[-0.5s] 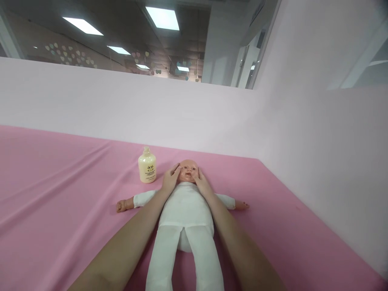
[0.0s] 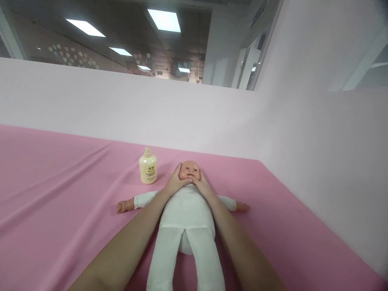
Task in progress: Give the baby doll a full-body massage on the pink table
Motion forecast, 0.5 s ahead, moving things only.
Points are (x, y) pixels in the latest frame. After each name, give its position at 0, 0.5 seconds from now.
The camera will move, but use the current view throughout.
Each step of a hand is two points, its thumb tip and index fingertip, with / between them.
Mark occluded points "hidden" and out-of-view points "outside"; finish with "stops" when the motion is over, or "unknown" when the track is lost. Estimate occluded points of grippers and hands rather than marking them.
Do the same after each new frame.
right hand: (190, 176)/(197, 167) (198, 175)/(195, 167)

